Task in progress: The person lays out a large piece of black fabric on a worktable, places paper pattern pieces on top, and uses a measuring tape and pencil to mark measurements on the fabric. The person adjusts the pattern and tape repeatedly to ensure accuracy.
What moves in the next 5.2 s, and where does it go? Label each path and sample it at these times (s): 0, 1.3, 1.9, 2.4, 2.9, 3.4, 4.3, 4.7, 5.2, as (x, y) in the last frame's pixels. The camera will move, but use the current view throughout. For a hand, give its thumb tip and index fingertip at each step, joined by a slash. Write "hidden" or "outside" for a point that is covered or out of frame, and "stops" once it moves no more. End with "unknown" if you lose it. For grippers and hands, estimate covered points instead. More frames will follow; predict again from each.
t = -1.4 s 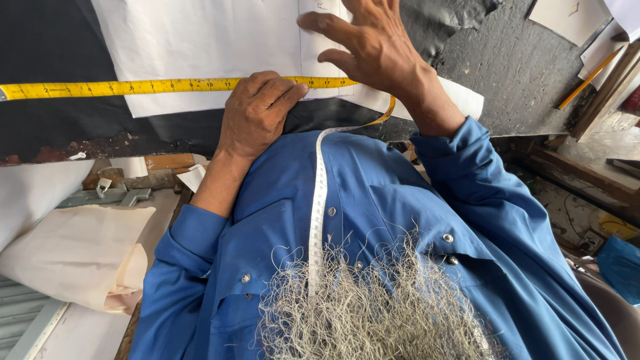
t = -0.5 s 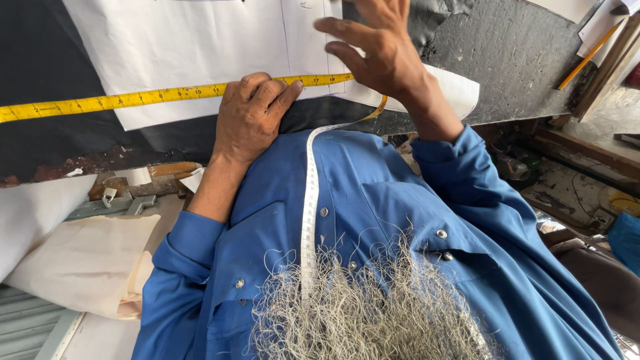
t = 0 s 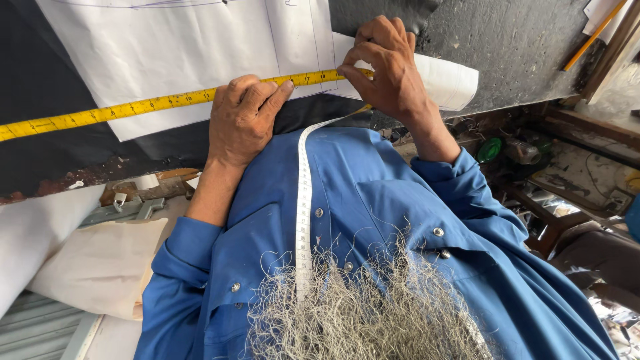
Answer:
left hand: (282, 97)/(291, 85) (287, 96)/(291, 87) (287, 71)/(287, 67) (277, 68)/(299, 65) (279, 69)/(306, 65) (286, 79)/(310, 63) (290, 72)/(291, 68) (287, 74)/(290, 63) (277, 86)/(275, 83)
right hand: (343, 72)/(351, 68) (342, 71)/(316, 74) (340, 69)/(340, 68) (342, 71)/(340, 70) (341, 74)/(343, 68) (342, 70)/(344, 66) (341, 67)/(338, 65) (343, 67)/(342, 66) (351, 75)/(329, 65)

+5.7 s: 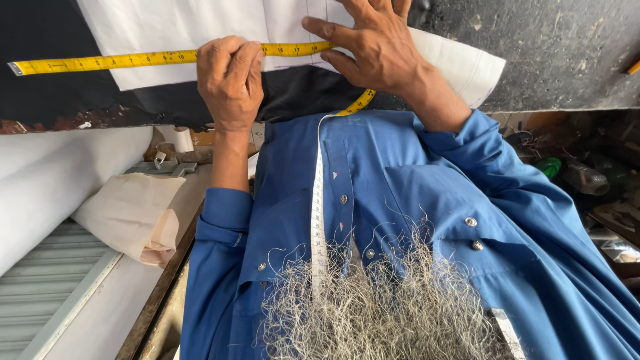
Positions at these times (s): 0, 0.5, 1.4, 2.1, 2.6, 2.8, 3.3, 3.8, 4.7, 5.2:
yellow and white measuring tape: (290, 49) (290, 49) (297, 46) (297, 43) (298, 43) (299, 43) (301, 44) (305, 45) (375, 97) (353, 46)
left hand: (265, 49)/(258, 44) (264, 50)/(257, 46) (263, 52)/(271, 49) (262, 49)/(271, 38) (265, 48)/(273, 40) (266, 48)/(273, 40) (265, 49)/(273, 43) (269, 49)/(276, 39) (355, 97)/(347, 92) (268, 64)/(266, 51)
right hand: (331, 56)/(314, 28) (332, 59)/(314, 32) (333, 55)/(327, 30) (320, 55)/(306, 10) (320, 56)/(306, 11) (318, 55)/(306, 9) (340, 50)/(345, 40) (342, 46)/(358, 48) (349, 120)/(344, 71) (381, 44)/(389, 40)

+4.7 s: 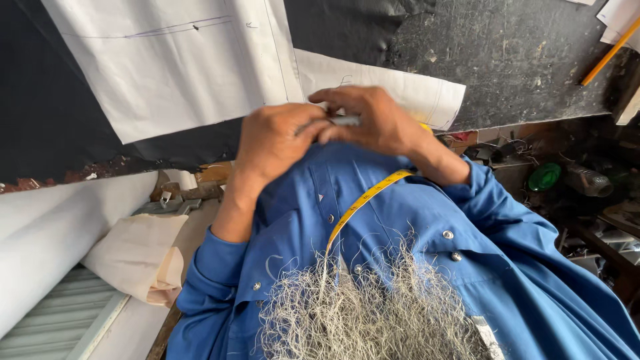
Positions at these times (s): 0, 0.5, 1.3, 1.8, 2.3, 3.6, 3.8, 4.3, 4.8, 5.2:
yellow and white measuring tape: (345, 121) (323, 77) (321, 79) (324, 77) (322, 78) (326, 75) stops
left hand: (327, 122)/(320, 117) (247, 98)/(245, 86) (273, 100)/(270, 87) (272, 97)/(271, 88) (272, 100)/(272, 88) (272, 98)/(276, 88) (270, 100)/(276, 84) (267, 105)/(273, 84) (266, 107)/(279, 81) (269, 107)/(280, 80)
right hand: (324, 143)/(316, 100) (349, 74)/(356, 70) (349, 73)/(353, 70) (349, 72)/(357, 69) (350, 71)/(357, 66) (357, 67)/(364, 64) stops

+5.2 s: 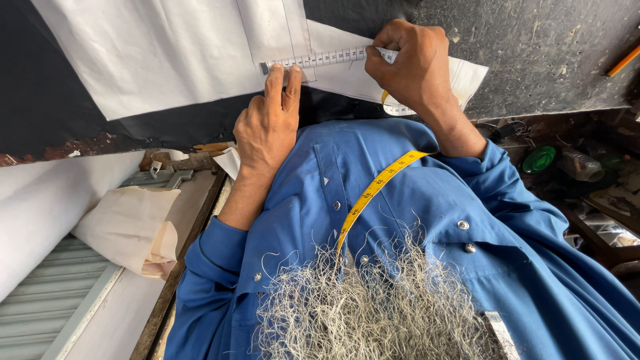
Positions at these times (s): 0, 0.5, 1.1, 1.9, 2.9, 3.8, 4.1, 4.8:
yellow and white measuring tape: (343, 56) (343, 58) (344, 57) (347, 56) (412, 171) (398, 150) (371, 125) (368, 113)
left hand: (277, 91)/(290, 62) (277, 91)/(291, 64) (278, 90)/(291, 65) (281, 94)/(296, 67) (265, 92)/(271, 86) (361, 151)/(371, 102) (291, 133)/(286, 125) (297, 119)/(291, 113)
right hand: (372, 49)/(380, 48) (373, 51)/(380, 48) (373, 50)/(380, 49) (374, 48)/(382, 45) (439, 100)/(451, 84) (378, 144)/(375, 128) (567, 182)/(534, 142) (429, 112)/(431, 100)

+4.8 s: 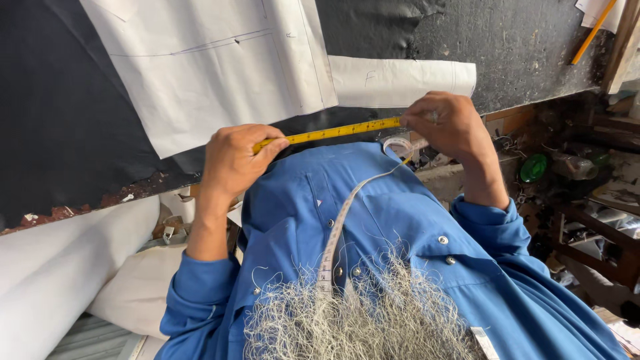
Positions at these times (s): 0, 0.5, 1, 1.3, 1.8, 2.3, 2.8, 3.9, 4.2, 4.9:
yellow and white measuring tape: (350, 129) (334, 119) (301, 113) (282, 124) (285, 118) (282, 121) (289, 108) (297, 100) (297, 120) (297, 120)
left hand: (290, 140)/(285, 136) (296, 123)/(294, 119) (213, 139)/(211, 127) (183, 138)/(186, 145) (191, 121)/(193, 122) (176, 132)/(184, 137) (164, 147)/(167, 143) (186, 52)/(151, 20) outside (322, 163)/(339, 146)
right hand: (403, 121)/(403, 112) (345, 130)/(343, 109) (341, 114)/(336, 106) (343, 114)/(337, 106) (355, 113)/(353, 113) (347, 114)/(345, 115) (342, 99)/(342, 104) (487, 33)/(516, 1) (512, 25)/(523, 5) (485, 7)/(478, 6)

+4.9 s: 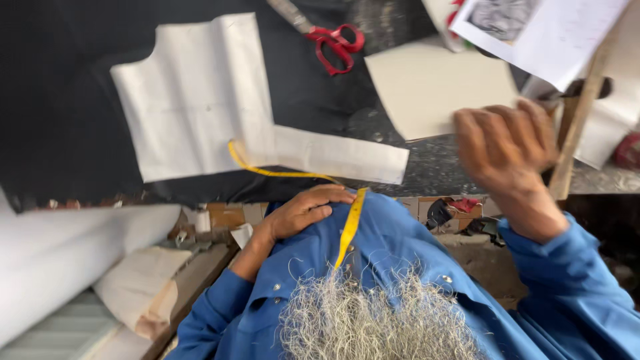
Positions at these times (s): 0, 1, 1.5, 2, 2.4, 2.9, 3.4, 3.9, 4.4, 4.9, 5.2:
yellow and white measuring tape: (315, 176) (303, 210) (289, 183) (239, 143) (238, 143) (250, 149) (257, 151) (259, 150) (262, 151) (272, 151) (271, 148)
beige cardboard pattern piece: (438, 88) (228, 111) (220, 121) (212, 132) stops
narrow folded white paper strip: (248, 88) (248, 88) (284, 110) (316, 129) stops
left hand: (331, 211)/(348, 199) (291, 206)/(293, 202) (248, 174)/(248, 170) (164, 129)/(158, 124) (153, 126)/(144, 115) (210, 164)/(198, 143) (208, 162)/(198, 141) (208, 162)/(200, 142) (211, 162)/(202, 146) (212, 161)/(209, 142) (220, 160)/(205, 140)
right hand: (472, 115)/(465, 115) (270, 75)/(276, 79) unknown

